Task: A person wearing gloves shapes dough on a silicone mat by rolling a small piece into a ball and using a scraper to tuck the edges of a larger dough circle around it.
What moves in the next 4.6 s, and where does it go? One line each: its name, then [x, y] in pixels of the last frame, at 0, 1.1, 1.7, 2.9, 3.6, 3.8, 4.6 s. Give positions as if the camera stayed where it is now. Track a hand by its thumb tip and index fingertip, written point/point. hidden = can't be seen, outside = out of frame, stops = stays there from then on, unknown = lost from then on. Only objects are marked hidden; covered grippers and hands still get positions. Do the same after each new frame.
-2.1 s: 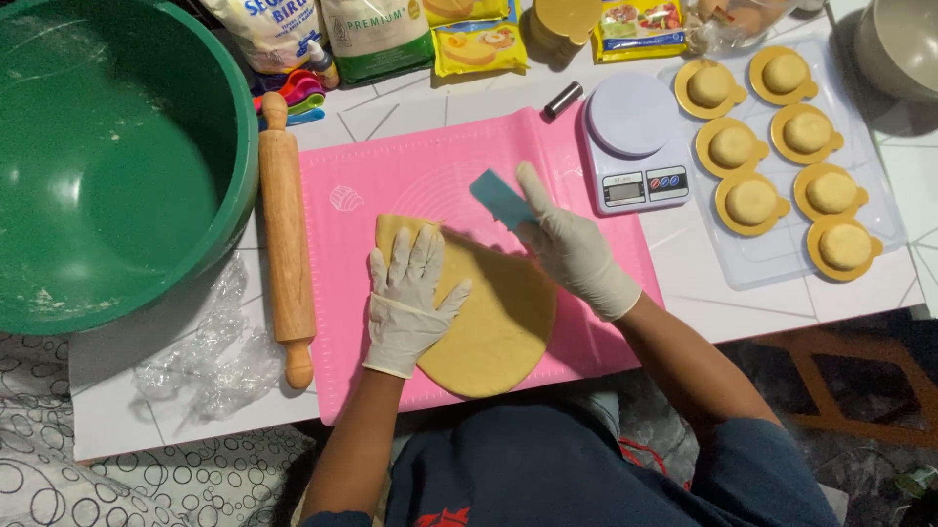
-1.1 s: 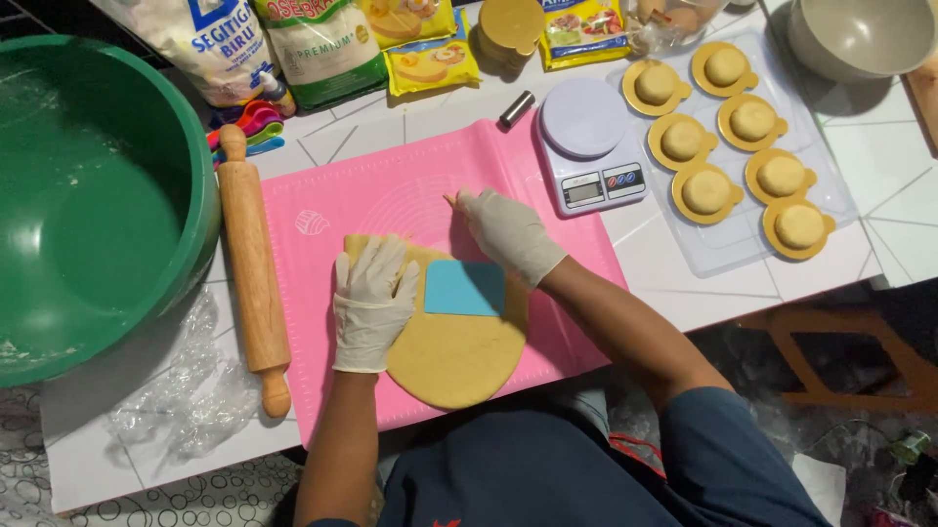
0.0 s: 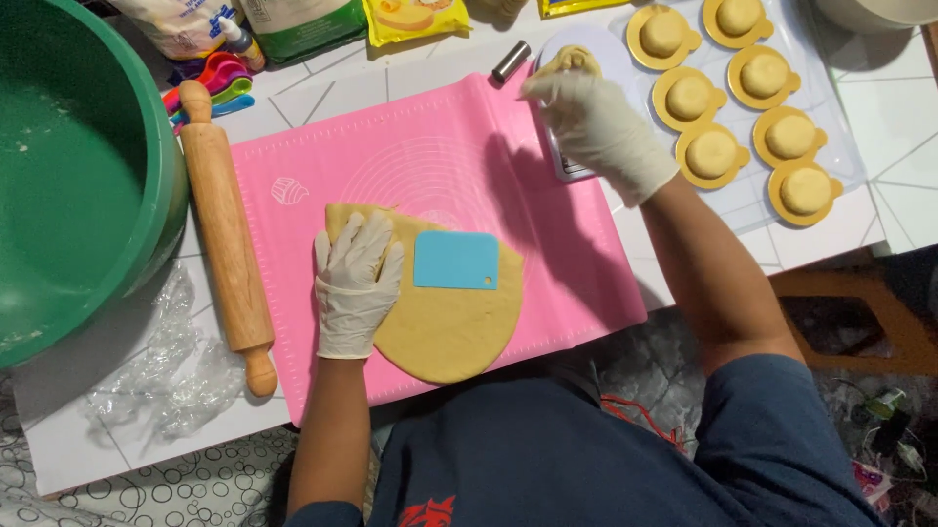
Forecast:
crescent-shaped dough piece: [572, 62] [572, 62] [560, 62] [503, 182] [476, 175] [544, 91] [592, 71]
right hand: [544, 115]/[520, 107] [503, 251]/[453, 212] [578, 57]/[576, 49] [614, 173]/[612, 147] [509, 159]/[506, 148] [572, 95]/[566, 93] [470, 274]/[458, 223]

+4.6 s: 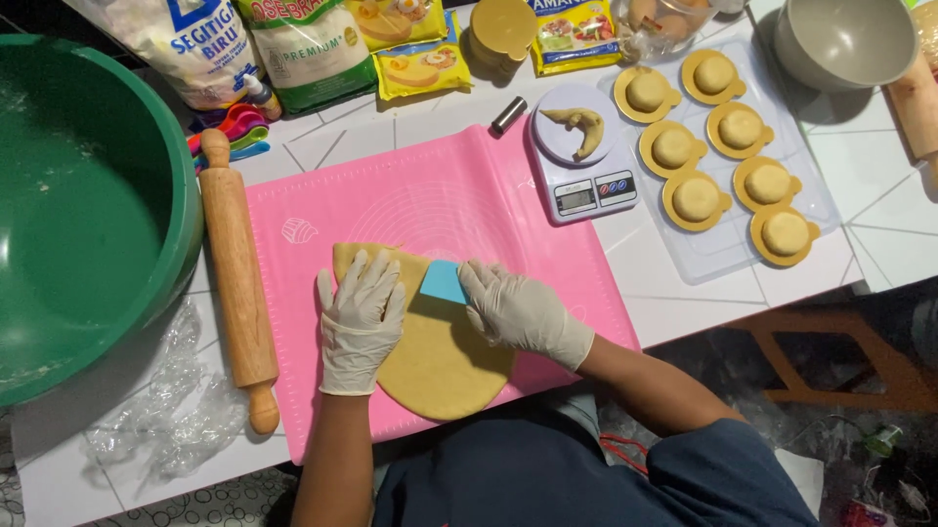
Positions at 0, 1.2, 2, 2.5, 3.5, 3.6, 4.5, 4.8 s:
blue plastic dough scraper: [448, 283] [444, 253] [464, 267] [462, 278] [458, 297] [452, 293] [476, 274] [476, 278]
left hand: [402, 287]/[398, 265] [422, 304]/[416, 270] [428, 304]/[427, 271] [443, 312]/[433, 269] [415, 290]/[409, 258] [416, 291]/[412, 259] [427, 300]/[412, 257] [426, 299]/[411, 257]
right hand: [471, 310]/[459, 262] [491, 277]/[431, 258] [510, 270]/[463, 267] [515, 303]/[465, 273] [485, 297]/[481, 267] [462, 323]/[466, 268] [500, 295]/[489, 266] [510, 304]/[489, 274]

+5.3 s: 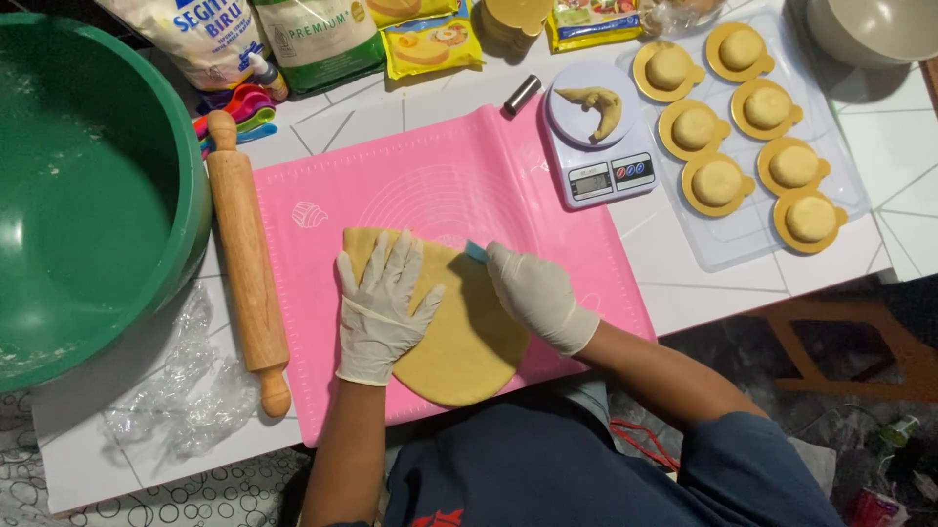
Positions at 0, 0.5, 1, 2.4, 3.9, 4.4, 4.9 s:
blue plastic dough scraper: [478, 253] [514, 221] [472, 256] [475, 301] [470, 301] [492, 248] [504, 263]
bunch of dough strips: hidden [496, 250] hidden [487, 238] [595, 114] stops
left hand: [440, 288]/[423, 245] [442, 292]/[421, 249] [442, 293]/[421, 249] [411, 279]/[412, 244] [416, 278]/[415, 244] [417, 278]/[413, 247] [429, 282]/[422, 247]
right hand: [503, 271]/[486, 245] [515, 234]/[529, 226] [508, 273]/[491, 267] [506, 251]/[514, 239] [488, 334]/[478, 265] [522, 280]/[506, 241] [535, 295]/[510, 242]

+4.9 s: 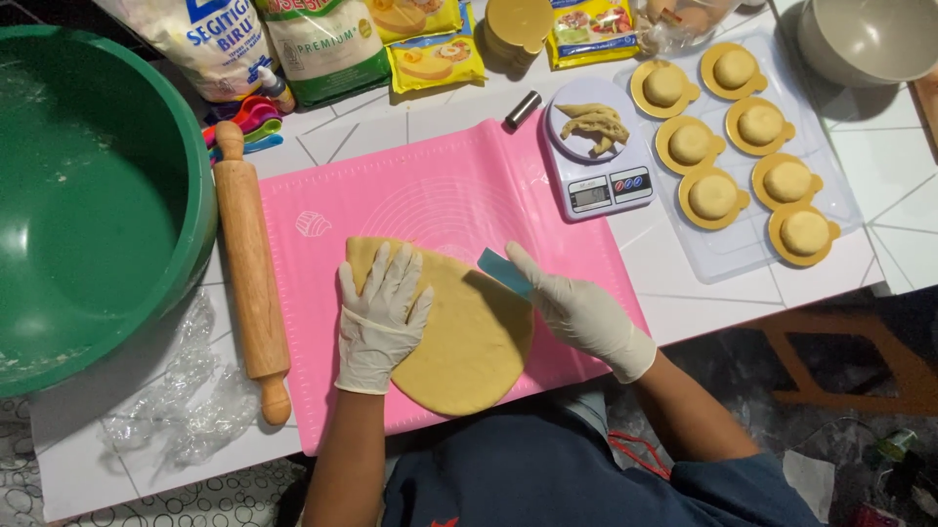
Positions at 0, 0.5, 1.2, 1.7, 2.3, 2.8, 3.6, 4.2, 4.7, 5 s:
blue plastic dough scraper: [504, 272] [491, 291] [507, 272] [499, 281] [475, 302] stops
thin dough strip: hidden hidden hidden hidden [503, 279] [535, 210] [603, 119] hidden hidden hidden
left hand: [430, 290]/[424, 255] [434, 293]/[424, 256] [434, 292]/[424, 255] [435, 292]/[424, 255] [432, 300]/[458, 282] [426, 297]/[457, 284] [420, 293]/[453, 283] [421, 296]/[449, 280] [415, 295]/[440, 278] [418, 294]/[437, 277]
right hand: [535, 303]/[510, 251] [538, 308]/[480, 290] [543, 298]/[521, 257] [541, 299]/[489, 285] [504, 300]/[496, 269] [542, 218]/[537, 207] [630, 105]/[609, 101] [528, 302]/[522, 297] [539, 291]/[533, 285] [616, 130]/[626, 103]

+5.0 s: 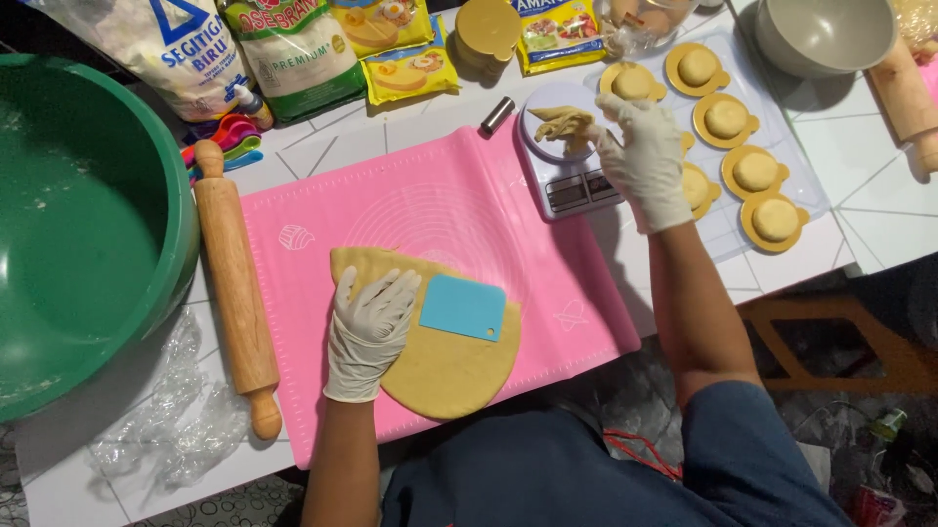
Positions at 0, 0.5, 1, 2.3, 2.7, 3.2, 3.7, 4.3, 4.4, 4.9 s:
blue plastic dough scraper: [463, 307] [463, 307] [446, 307] [451, 263] stops
thin dough strip: hidden hidden [462, 206] [465, 190] [481, 234] [488, 255] hidden hidden hidden hidden
right hand: [584, 132]/[592, 105] [544, 137]/[540, 133] [470, 343]/[443, 277] [475, 195]/[473, 177] [484, 235]/[475, 232] [500, 258]/[489, 254] [569, 118]/[573, 114] [491, 321]/[501, 320] [491, 317]/[499, 317] [487, 320]/[489, 312]

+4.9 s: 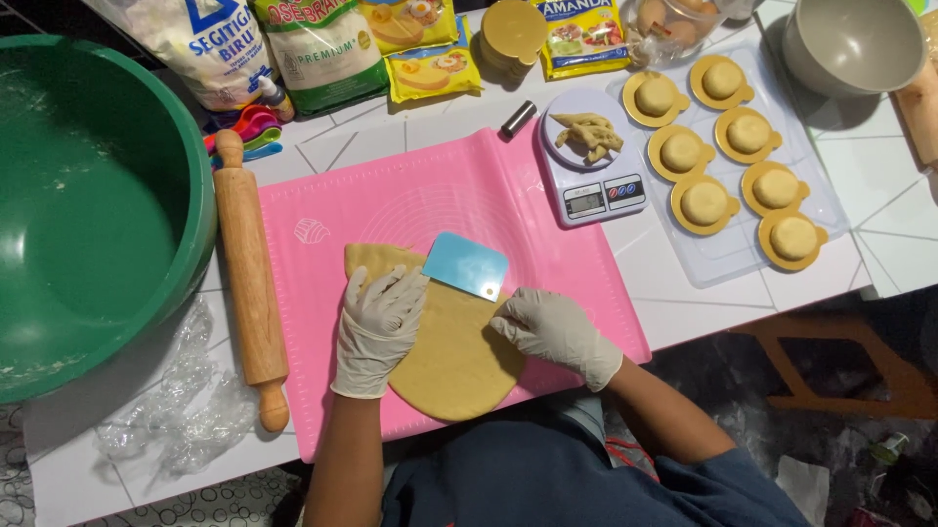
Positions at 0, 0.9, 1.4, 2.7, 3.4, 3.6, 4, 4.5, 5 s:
right hand: [498, 324]/[500, 316] [552, 232]/[553, 218] [568, 149]/[578, 148] [646, 162]/[642, 180] [591, 133]/[600, 138] [613, 115]/[608, 122] [619, 122]/[612, 105] [518, 320]/[517, 315] [598, 151]/[597, 133]

